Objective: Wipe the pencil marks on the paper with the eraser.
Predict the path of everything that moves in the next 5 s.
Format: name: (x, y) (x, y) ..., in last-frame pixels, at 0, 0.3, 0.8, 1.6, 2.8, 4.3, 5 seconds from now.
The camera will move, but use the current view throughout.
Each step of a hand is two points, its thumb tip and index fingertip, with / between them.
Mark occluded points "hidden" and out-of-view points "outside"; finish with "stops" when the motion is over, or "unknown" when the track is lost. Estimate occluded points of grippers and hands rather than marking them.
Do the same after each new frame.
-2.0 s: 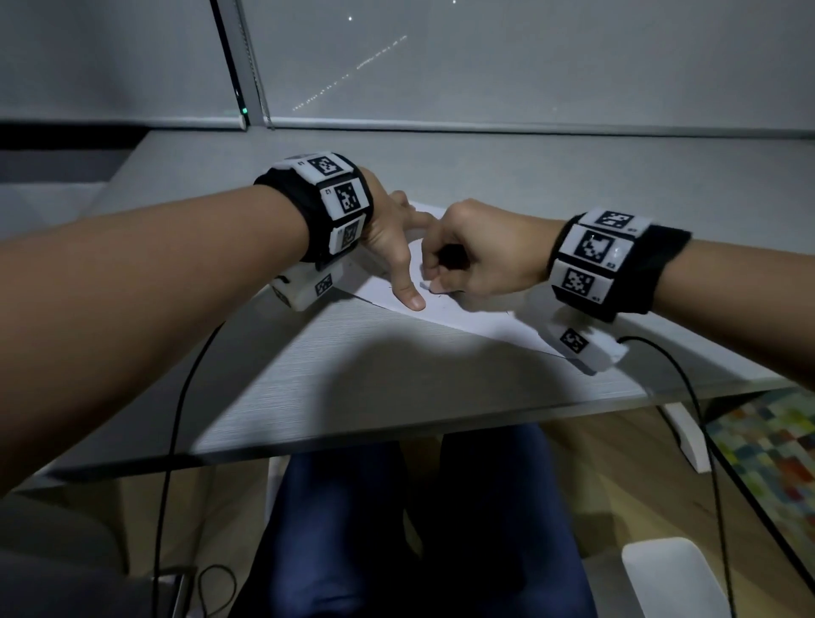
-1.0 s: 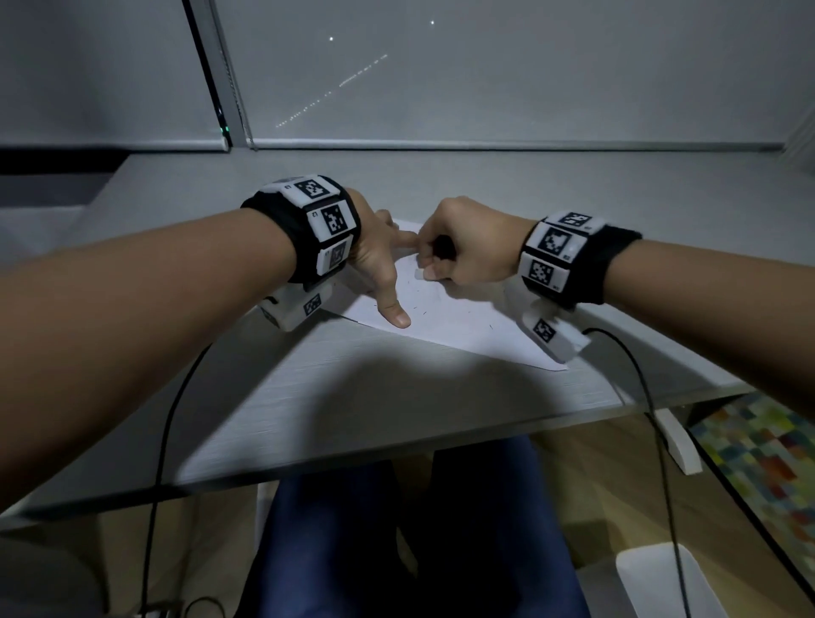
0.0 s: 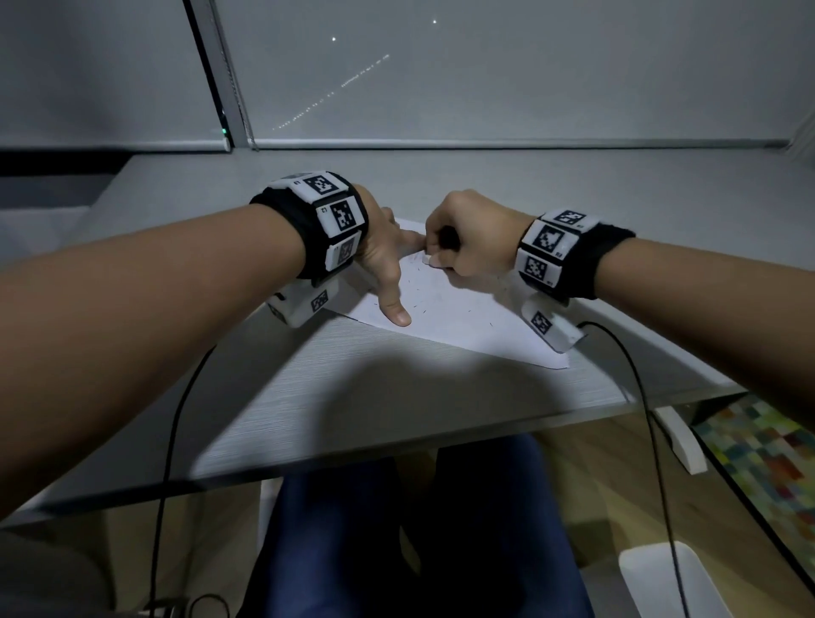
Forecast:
white sheet of paper: (432, 292) (432, 292) (432, 292) (432, 292) (412, 269) stops
small white eraser: (427, 259) (430, 288) (423, 266) (433, 305) (447, 258) (449, 285) (468, 258)
left hand: (408, 328)/(425, 243) (406, 330)/(429, 250) (407, 325)/(425, 247) (400, 324)/(428, 244) (458, 316)/(441, 249) (468, 326)/(463, 251) (474, 326)/(471, 244)
right hand: (436, 261)/(441, 262) (433, 284)/(439, 282) (431, 267)/(435, 266) (435, 300)/(441, 294) (454, 258)/(461, 260) (456, 283)/(466, 282) (476, 258)/(483, 264)

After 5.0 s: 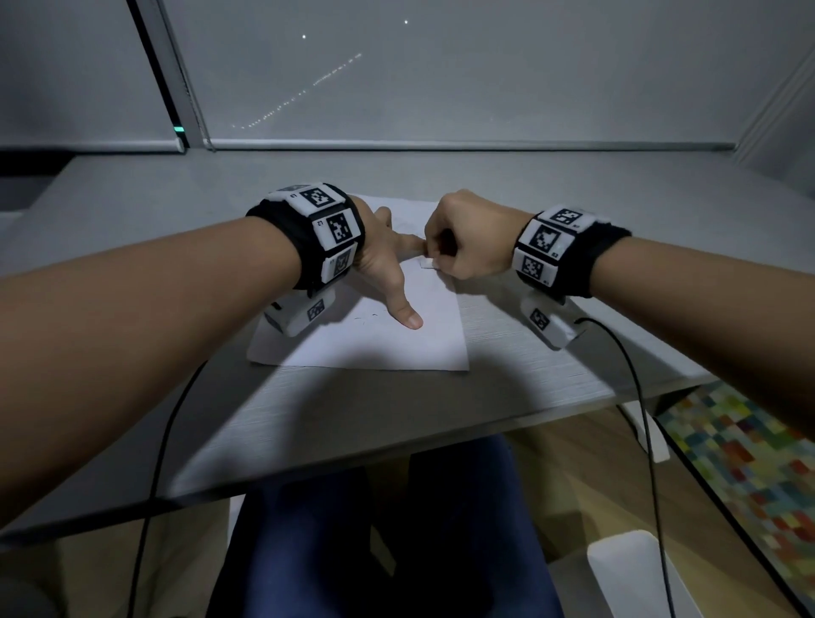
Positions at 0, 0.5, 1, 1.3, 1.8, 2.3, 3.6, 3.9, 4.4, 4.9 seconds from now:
white sheet of paper: (372, 276) (372, 276) (372, 276) (372, 276) (350, 282) (360, 286) stops
small white eraser: (429, 262) (432, 265) (416, 280) (414, 266) (422, 258) (411, 279) (423, 251) (429, 248) (432, 244) (432, 255)
left hand: (433, 331)/(433, 248) (433, 329)/(434, 245) (427, 329)/(426, 254) (423, 328)/(424, 253) (404, 280)/(396, 252) (423, 308)/(420, 260) (415, 305)/(420, 237) stops
right hand: (437, 262)/(444, 267) (439, 263)/(449, 269) (422, 277)/(431, 280) (422, 266)/(428, 269) (427, 256)/(433, 255) (421, 275)/(429, 276) (432, 251)/(438, 257) (437, 249)/(441, 254) (444, 244)/(446, 252) (438, 255)/(448, 258)

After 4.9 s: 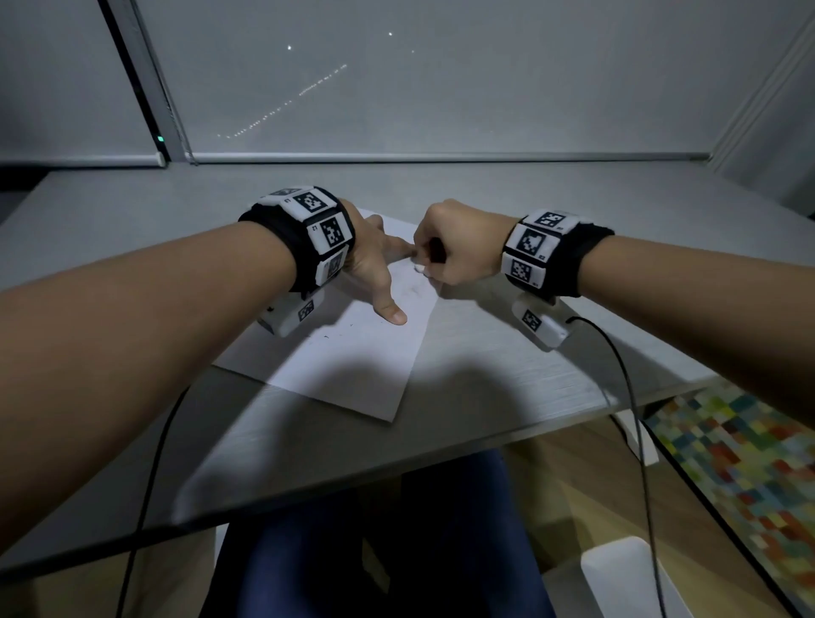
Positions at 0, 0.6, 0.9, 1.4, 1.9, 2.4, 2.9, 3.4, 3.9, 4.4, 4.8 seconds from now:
white sheet of paper: (349, 303) (349, 303) (349, 303) (349, 303) (349, 303) (342, 293) (348, 289) stops
small white eraser: (419, 268) (416, 297) (417, 278) (404, 286) (397, 302) (408, 257) (366, 273) (372, 269) (377, 265) (380, 267) (384, 271)
left hand: (406, 323)/(412, 246) (411, 334)/(418, 254) (412, 330)/(415, 247) (407, 327)/(407, 257) (404, 326)/(404, 284) (377, 329)/(394, 224) (373, 319)/(365, 261) (378, 323)/(375, 259) (379, 325)/(378, 247) (381, 326)/(383, 245) (383, 327)/(386, 244)
right hand: (425, 267)/(435, 270) (418, 292)/(433, 291) (421, 274)/(435, 278) (413, 285)/(422, 286) (409, 297)/(414, 297) (419, 257)/(421, 257) (368, 271)/(377, 270) (379, 269)/(391, 274) (384, 265)/(393, 271) (386, 267)/(395, 275) (390, 269)/(401, 278)

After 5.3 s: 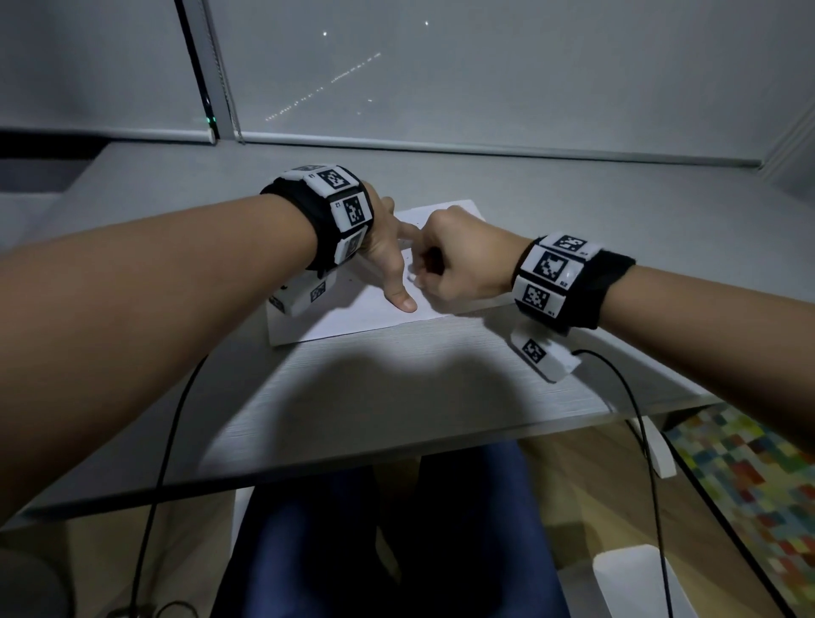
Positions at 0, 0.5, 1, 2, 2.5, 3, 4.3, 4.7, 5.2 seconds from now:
white sheet of paper: (390, 271) (390, 271) (392, 267) (370, 275) (370, 275) (370, 275) (370, 275) (369, 277) (371, 285)
small white eraser: (413, 276) (422, 273) (443, 254) (433, 274) (421, 282) (421, 300) (413, 286) (441, 268) (445, 255)
left hand: (419, 309)/(422, 236) (420, 308)/(427, 232) (402, 315)/(422, 203) (419, 337)/(436, 266) (418, 335)/(431, 264) (416, 335)/(434, 262) (411, 332)/(431, 264) (422, 316)/(418, 260) (444, 309)/(439, 250)
right hand: (422, 272)/(433, 283) (429, 269)/(438, 278) (443, 253)/(456, 259) (440, 273)/(448, 279) (430, 277)/(438, 282) (430, 295)/(443, 298) (423, 283)/(434, 286) (443, 268)/(454, 271) (451, 254)/(458, 257)

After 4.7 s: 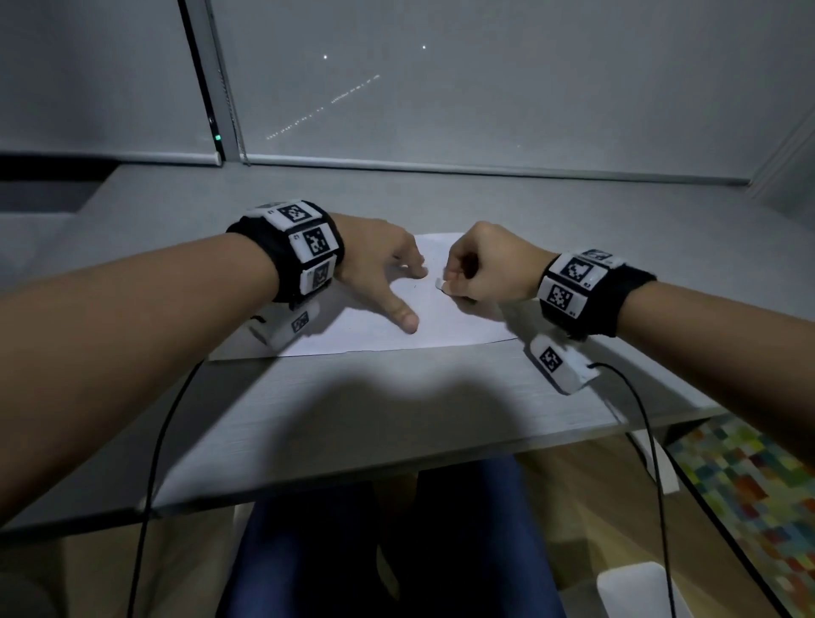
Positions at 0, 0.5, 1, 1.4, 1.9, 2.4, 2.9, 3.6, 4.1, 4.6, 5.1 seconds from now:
white sheet of paper: (372, 293) (373, 301) (373, 300) (373, 300) (373, 300) (373, 300) (373, 300) (373, 300) (388, 295) (397, 301) (400, 305)
small white eraser: (441, 284) (444, 271) (440, 273) (441, 273) (438, 271) (447, 269) (445, 285) (447, 287) (445, 261) (436, 271) (418, 269)
left hand: (423, 331)/(419, 276) (444, 324)/(439, 266) (439, 324)/(433, 269) (436, 326)/(438, 264) (438, 327)/(437, 261) (441, 329)/(447, 262) (442, 333)/(451, 267) (446, 334)/(453, 267) (417, 337)/(434, 260) (401, 314)/(396, 255) (398, 321)/(413, 251)
right hand: (443, 284)/(453, 287) (450, 270)/(457, 273) (445, 270)/(450, 277) (444, 272)/(451, 276) (444, 270)/(449, 276) (452, 270)/(460, 276) (452, 283)/(459, 288) (453, 285)/(462, 290) (457, 263)/(460, 264) (440, 270)/(451, 270) (423, 273)/(431, 270)

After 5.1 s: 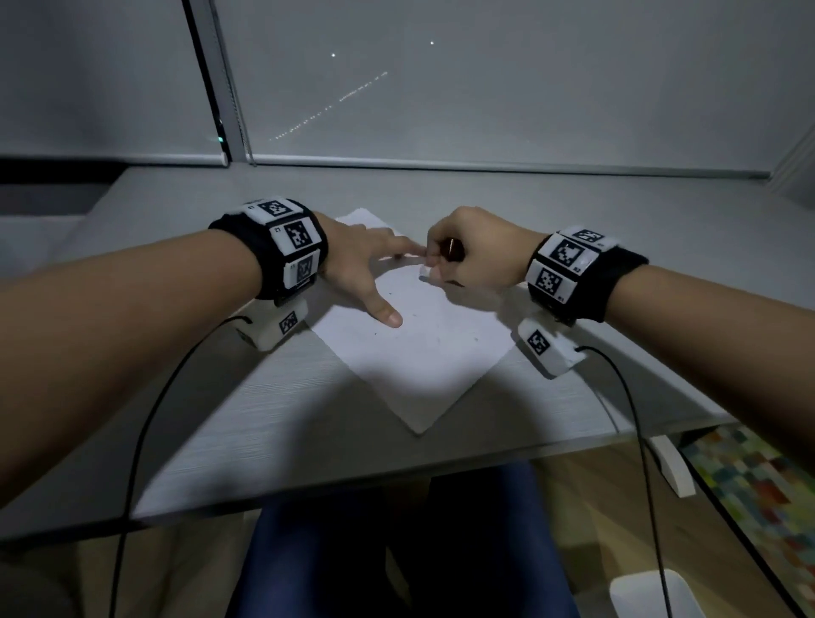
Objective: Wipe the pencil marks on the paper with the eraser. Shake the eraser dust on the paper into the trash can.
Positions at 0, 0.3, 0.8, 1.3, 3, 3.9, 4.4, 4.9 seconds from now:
white sheet of paper: (407, 308) (417, 311) (420, 315) (420, 315) (414, 299) (403, 288) (387, 279) (406, 243)
small white eraser: (425, 271) (448, 285) (401, 286) (390, 305) hidden hidden hidden hidden
left hand: (405, 325)/(420, 252) (381, 296)/(373, 240) (381, 331)/(381, 246) (384, 330)/(380, 248) (342, 260)/(338, 253) unknown
right hand: (431, 275)/(439, 272) (450, 283)/(462, 285) (406, 284)/(416, 286) (398, 302)/(408, 303) (469, 306)/(504, 294) (480, 306)/(512, 287) (499, 278)/(502, 286) (528, 253)/(537, 244)

